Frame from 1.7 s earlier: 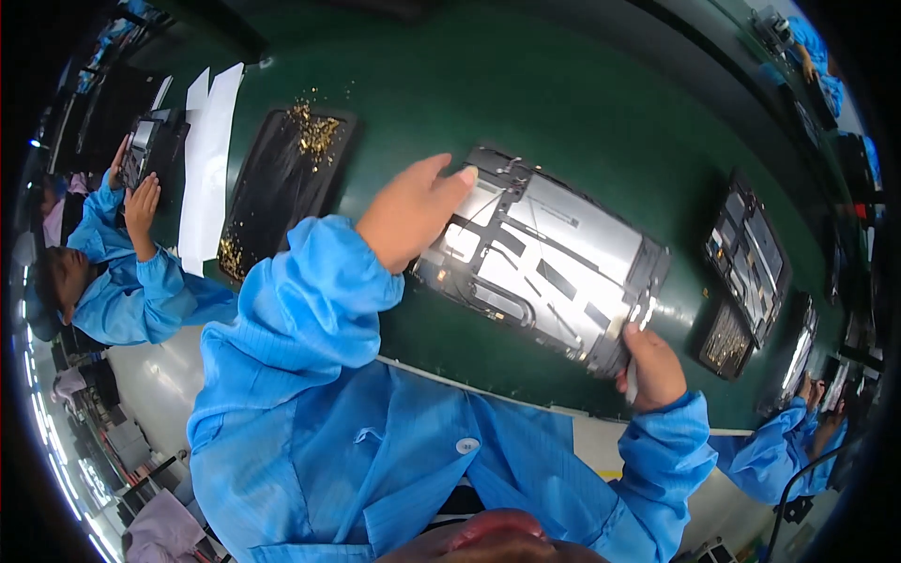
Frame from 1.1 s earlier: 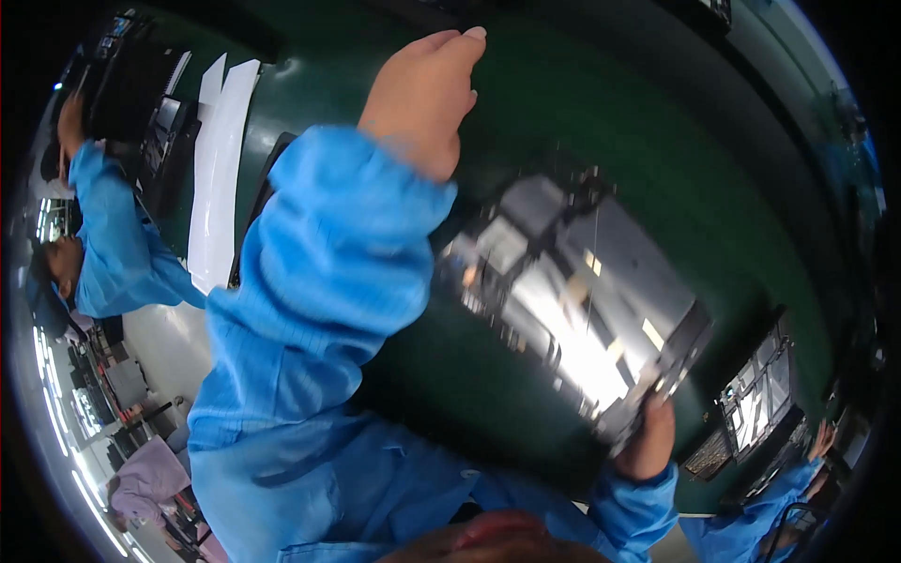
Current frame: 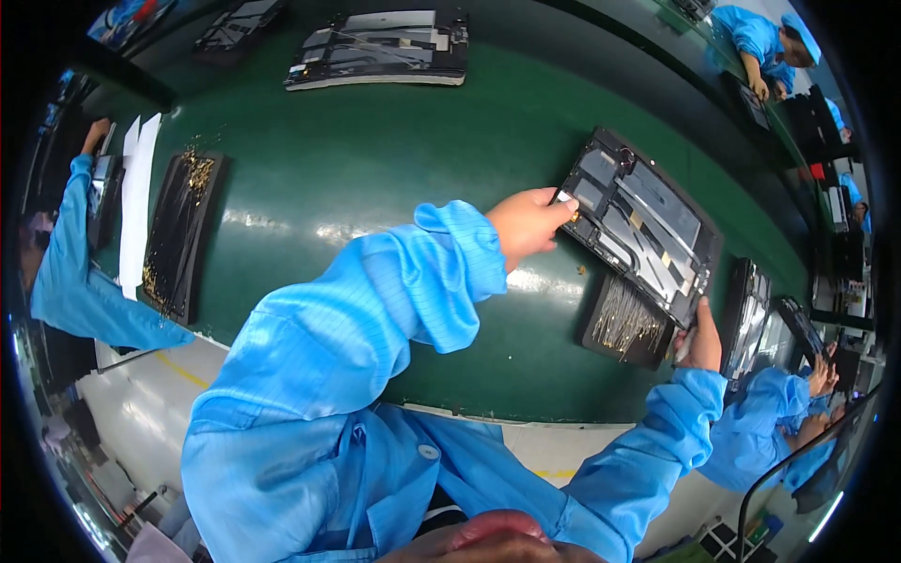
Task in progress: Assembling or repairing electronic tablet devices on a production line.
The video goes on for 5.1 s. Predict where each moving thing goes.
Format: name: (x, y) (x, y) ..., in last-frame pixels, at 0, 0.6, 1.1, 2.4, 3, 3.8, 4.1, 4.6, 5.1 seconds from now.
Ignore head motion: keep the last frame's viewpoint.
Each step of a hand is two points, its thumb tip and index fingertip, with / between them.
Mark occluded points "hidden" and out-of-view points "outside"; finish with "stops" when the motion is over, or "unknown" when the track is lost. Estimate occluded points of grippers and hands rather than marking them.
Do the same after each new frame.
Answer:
open tablet chassis: (638, 225) (484, 228) (410, 248) stops
white tape-wrapped pointed tool: (681, 349) (567, 374) hidden (395, 284) (375, 373) (372, 310) (366, 310) (376, 309) (361, 308)
left hand: (580, 202)/(574, 199) (353, 229)/(374, 203) (190, 212)/(186, 211) (199, 251)/(195, 236) (316, 329)/(324, 316) (327, 315)/(340, 297) stops
right hand: (704, 297)/(690, 303) (595, 301)/(578, 302) (528, 328)/(558, 310) (355, 273)/(371, 271) (349, 327)/(354, 333) (398, 304)/(406, 276) (387, 303)/(382, 286) (403, 302)/(409, 279) (368, 298)/(371, 288)

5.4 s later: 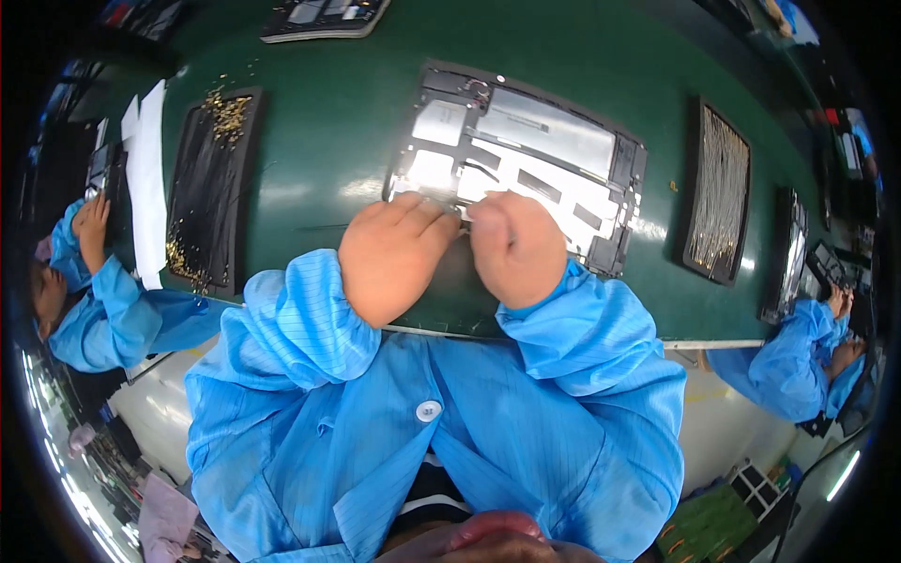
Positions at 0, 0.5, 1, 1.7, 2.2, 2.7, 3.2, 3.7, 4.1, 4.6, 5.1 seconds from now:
white tape-wrapped pointed tool: (501, 217) (509, 206) (469, 179) (623, 273) (675, 313) (678, 327) (539, 335) (598, 315) (597, 269) (593, 260) (587, 258)
thin black cable with gold ends: (335, 225) (338, 170) (430, 200) (491, 119) stops
thin gray cable with gold ends: hidden hidden hidden hidden (715, 240) (730, 260) (491, 328) (418, 182) (440, 161) stops
left hand: (436, 242)/(446, 221) (356, 191)/(363, 184) (422, 242)/(430, 237) (391, 210)/(407, 231) (387, 208)/(402, 225) (403, 241)/(409, 240) (467, 321)/(505, 306) (515, 259)/(525, 248) (508, 249)/(526, 240) (511, 250)/(525, 241) (506, 258)/(520, 239)
right hand: (474, 212)/(479, 207) (546, 162)/(537, 148) (449, 178)/(454, 158) (708, 244)/(708, 256) (715, 265)/(691, 270) (724, 285)/(701, 280) (508, 342)/(514, 341) (620, 254)/(597, 255) (662, 252)/(634, 222) (644, 246)/(625, 217) (623, 248)/(621, 223)

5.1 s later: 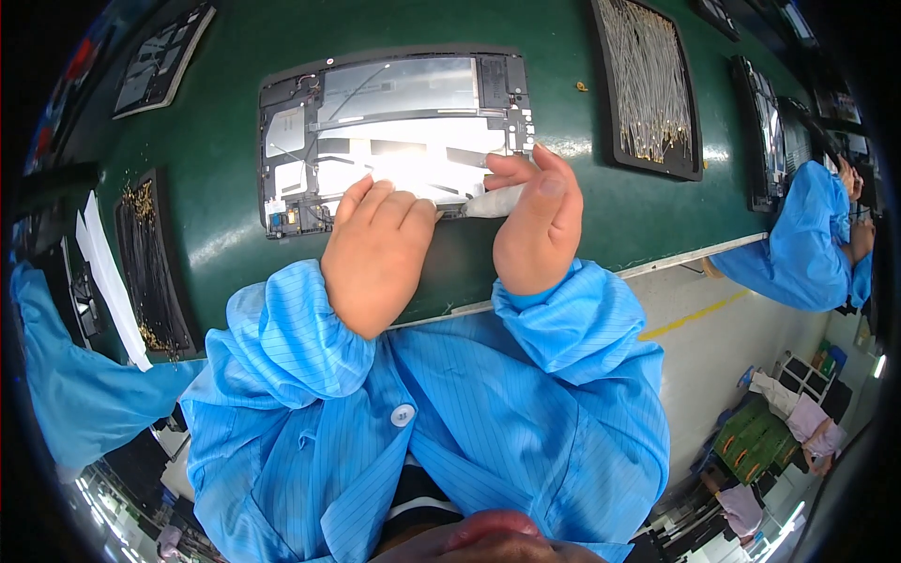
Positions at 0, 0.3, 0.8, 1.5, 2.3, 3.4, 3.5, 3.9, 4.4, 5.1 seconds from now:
open tablet chassis: (394, 138) (394, 138) (394, 138) (394, 138) (393, 105) outside stops
white tape-wrapped pointed tool: (496, 203) (494, 202) (495, 208) (547, 204) (589, 202) hidden hidden hidden (550, 316) (563, 323)
thin gray cable with gold ends: (310, 159) (309, 157) (311, 161) (378, 169) hidden hidden hidden hidden hidden hidden
left hand: (415, 233)/(423, 208) (414, 230)/(424, 207) (415, 234)/(427, 213) (417, 234)/(421, 218) (356, 199)/(370, 162) (279, 52)/(261, 47) (361, 55)/(344, 44) (546, 144)/(548, 130) (577, 271)/(581, 268) (579, 289)/(581, 293)
right hand: (531, 178)/(526, 150) (534, 180)/(523, 155) (536, 184)/(523, 159) (434, 212)/(433, 204) (575, 184)/(586, 170) (521, 84)/(523, 86) (535, 83)/(536, 85) (548, 117)/(539, 122) (590, 247)/(562, 238) (591, 270)/(564, 254)

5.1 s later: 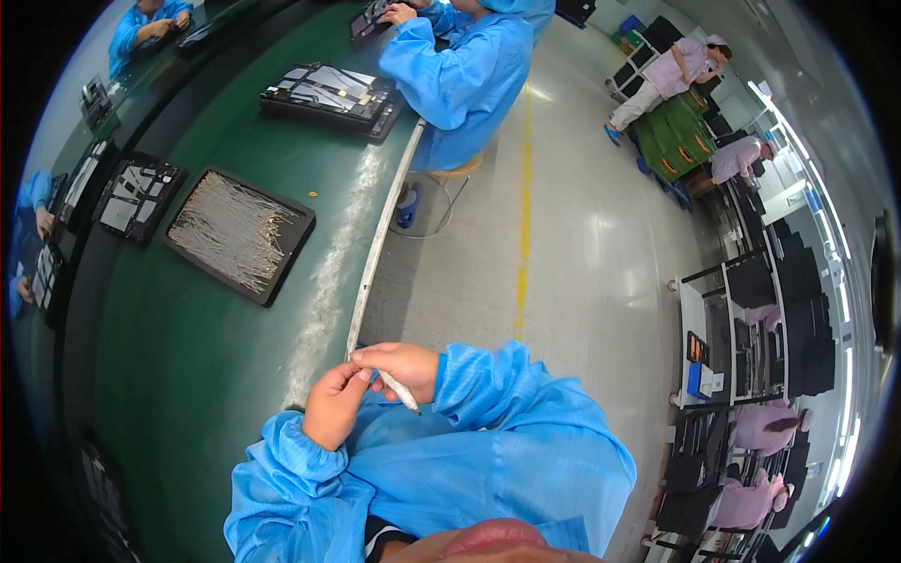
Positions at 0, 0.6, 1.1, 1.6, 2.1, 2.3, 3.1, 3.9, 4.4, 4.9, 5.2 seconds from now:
white tape-wrapped pointed tool: (397, 388) hidden hidden (471, 435) hidden hidden hidden hidden hidden hidden hidden
thin tan rubber band: hidden hidden (413, 386) (441, 382) (450, 400) (461, 403) (548, 418) (575, 436) (450, 393) hidden hidden
left hand: (364, 374)/(375, 368) (374, 390)/(383, 385) (406, 381)/(406, 370) (434, 362)/(441, 353) (473, 372)/(484, 365) (493, 369)/(501, 362) (605, 364)/(588, 369) (627, 380)/(596, 389) (495, 330)/(501, 311) (299, 416)/(289, 403) (249, 453)/(233, 448)
right hand: (357, 356)/(347, 364) (376, 394)/(369, 392) (412, 397)/(416, 400) (437, 392)/(433, 399) (437, 414)/(433, 417) (438, 417)/(432, 422) (480, 480)/(466, 477) (487, 511)/(492, 490) (417, 463)/(408, 443) (307, 355)/(320, 365) (261, 249)/(272, 252)

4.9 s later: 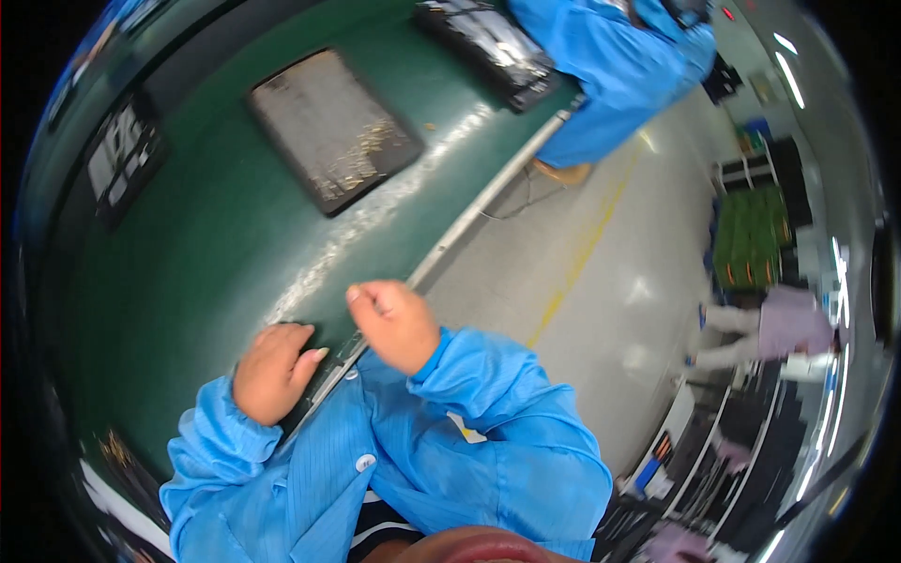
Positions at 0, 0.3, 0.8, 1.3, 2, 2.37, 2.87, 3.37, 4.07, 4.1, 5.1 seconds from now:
open tablet chassis: (124, 152) (124, 152) (124, 152) (116, 210) (164, 335) (220, 339) stops
white tape-wrapped pointed tool: hidden hidden hidden hidden hidden hidden hidden (294, 418) (300, 432) (298, 430) (225, 400)
thin black cable with gold ends: hidden hidden hidden hidden hidden hidden (126, 458) (162, 445) (247, 430) (241, 421) (232, 412)
left hand: (310, 350)/(305, 330) (234, 357)/(219, 344) (220, 340)/(211, 335) (87, 245)/(100, 248) (97, 379)/(107, 355) (125, 449)/(123, 451) (134, 472)/(139, 471) (170, 464)/(156, 462) (251, 440)/(237, 429) (249, 435)/(235, 425) (240, 431)/(225, 415)
right hand: (353, 293)/(358, 307) (358, 158)/(367, 166) (389, 140)/(401, 137) (378, 276)/(381, 273) (340, 295)/(345, 287) (334, 391)/(318, 369) (295, 421)/(279, 399) (240, 411)/(250, 396) (249, 421)/(272, 431) (247, 418)/(268, 427) (215, 382)/(215, 377)

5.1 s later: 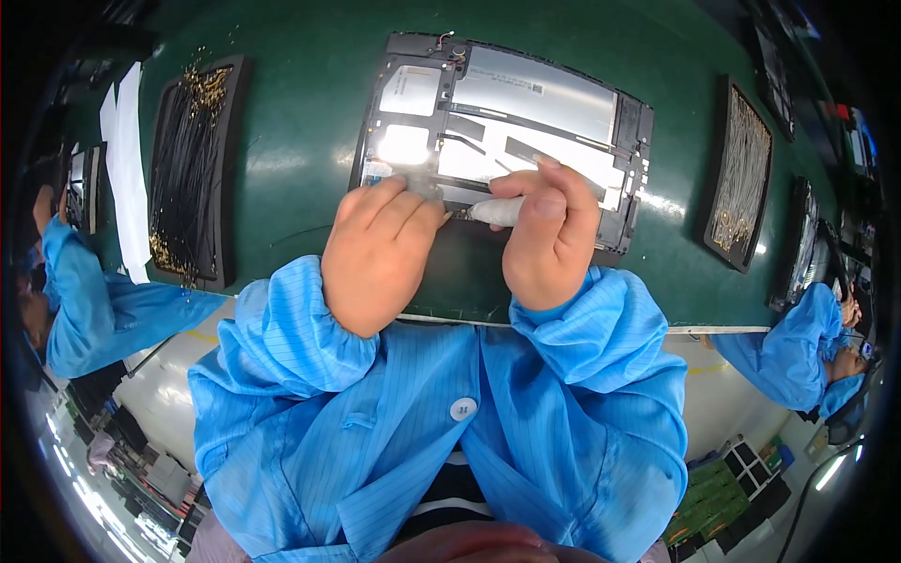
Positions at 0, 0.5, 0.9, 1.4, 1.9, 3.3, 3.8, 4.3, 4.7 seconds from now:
white tape-wrapped pointed tool: (500, 211) (497, 211) (521, 198) (503, 186) hidden hidden hidden (704, 324) (582, 360)
thin black cable with gold ends: (453, 214) (319, 226) (313, 225) (375, 262) hidden (455, 130) (455, 130) (455, 130) hidden
thin gray cable with gold ends: hidden hidden hidden hidden hidden hidden (747, 220) (749, 256) (449, 255)
left hand: (422, 233)/(435, 204) (422, 229)/(436, 202) (412, 234)/(403, 211) (363, 249)/(363, 227) (393, 234)/(400, 224) (372, 199)/(404, 220) (370, 204)/(400, 222) (391, 224)/(404, 226) (519, 315)/(544, 296)
right hand: (536, 194)/(512, 179) (515, 193)/(509, 168) (481, 169)/(485, 177) (547, 125)/(528, 119) (406, 154)/(412, 138) (734, 233)/(727, 242) (749, 238)/(746, 241) (751, 286)/(731, 289) (561, 302)/(542, 316)

